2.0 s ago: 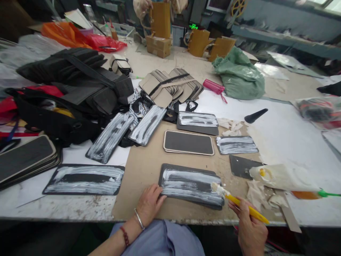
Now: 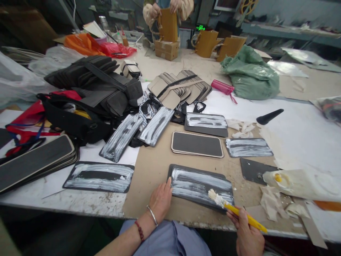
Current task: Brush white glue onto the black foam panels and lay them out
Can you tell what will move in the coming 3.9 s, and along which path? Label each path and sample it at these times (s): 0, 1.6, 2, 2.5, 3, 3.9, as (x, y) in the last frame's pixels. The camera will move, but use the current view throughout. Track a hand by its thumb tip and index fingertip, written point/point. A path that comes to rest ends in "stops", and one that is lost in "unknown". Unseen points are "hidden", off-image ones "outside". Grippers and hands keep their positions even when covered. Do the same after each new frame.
yellow-handled glue brush: (237, 211) (253, 210) (264, 215) (270, 213) (278, 210) (258, 215)
black foam panel: (201, 187) (200, 188) (201, 190) (204, 187) (208, 197) (196, 183)
left hand: (171, 189)/(172, 179) (172, 184)/(171, 183) (171, 185)/(170, 185) (174, 187)/(178, 186) (171, 189)/(172, 189) (173, 188)/(170, 182)
right hand: (241, 209)/(235, 208) (259, 209)/(252, 207) (267, 210)/(260, 209) unknown

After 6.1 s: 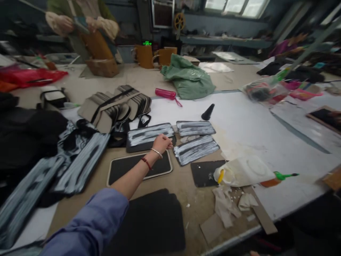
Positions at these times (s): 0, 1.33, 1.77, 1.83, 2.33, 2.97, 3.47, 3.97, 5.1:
yellow-handled glue brush: hidden (232, 177) (214, 194) (211, 198) (181, 228) (128, 223) (195, 210) (113, 232) hidden
left hand: (172, 140)/(170, 141) outside/(146, 222) outside/(115, 242) outside/(113, 245) outside/(116, 243) outside/(111, 249) outside/(109, 251) outside/(110, 249) outside/(106, 254)

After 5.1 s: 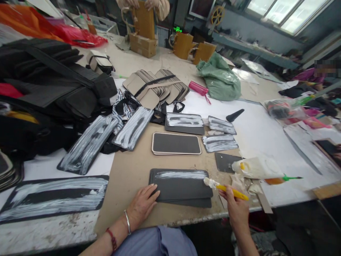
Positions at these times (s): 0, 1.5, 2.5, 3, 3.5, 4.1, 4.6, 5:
yellow-handled glue brush: hidden (226, 205) (226, 207) (227, 188) (223, 191) (202, 198) (172, 178) (177, 180)
left hand: (153, 200)/(160, 193) (149, 199)/(156, 197) (143, 197)/(154, 196) (143, 198)/(155, 196) (143, 199)/(155, 196) (146, 203)/(154, 196) (148, 204)/(153, 198) (153, 201)/(153, 202)

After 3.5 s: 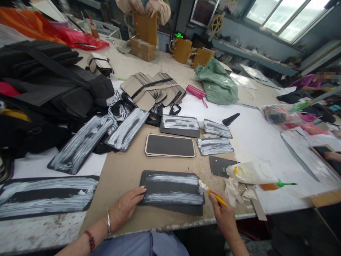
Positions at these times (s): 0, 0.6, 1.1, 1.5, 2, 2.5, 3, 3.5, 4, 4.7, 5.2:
yellow-handled glue brush: (213, 195) (191, 201) (162, 180) (167, 181) (207, 197) (184, 184) (211, 202) (194, 205) (195, 205) (197, 206) (193, 187)
black foam panel: (172, 188) (172, 188) (172, 188) (172, 188) (172, 188) (172, 188) (172, 188) (175, 190) (176, 189) (177, 193) (172, 193)
left hand: (132, 200)/(144, 198) (135, 204)/(144, 197) (137, 206)/(143, 199) (142, 203)/(143, 203) (143, 203)/(143, 204) (143, 201)/(143, 204) (142, 202)/(143, 204) (141, 191)/(145, 182) (147, 179)/(150, 173) (145, 189)/(142, 193) (145, 189)/(144, 195)
right hand: (214, 198)/(211, 194) (193, 203)/(190, 200) (160, 180)/(161, 179) (164, 181)/(165, 180) (207, 194)/(206, 194) (183, 181)/(182, 181) (209, 199)/(207, 199) (189, 209)/(190, 200) (191, 211)/(191, 201) (193, 211)/(192, 202) (194, 185)/(192, 185)

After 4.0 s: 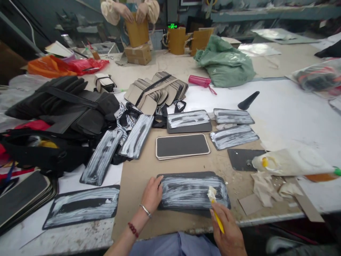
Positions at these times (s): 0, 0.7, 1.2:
yellow-handled glue brush: (216, 210) (218, 211) (211, 189)
left hand: (161, 185)/(164, 178) (161, 194)/(158, 199) (160, 195)/(161, 200)
right hand: (212, 217)/(211, 205) (213, 217)/(212, 206) (212, 187)/(210, 186)

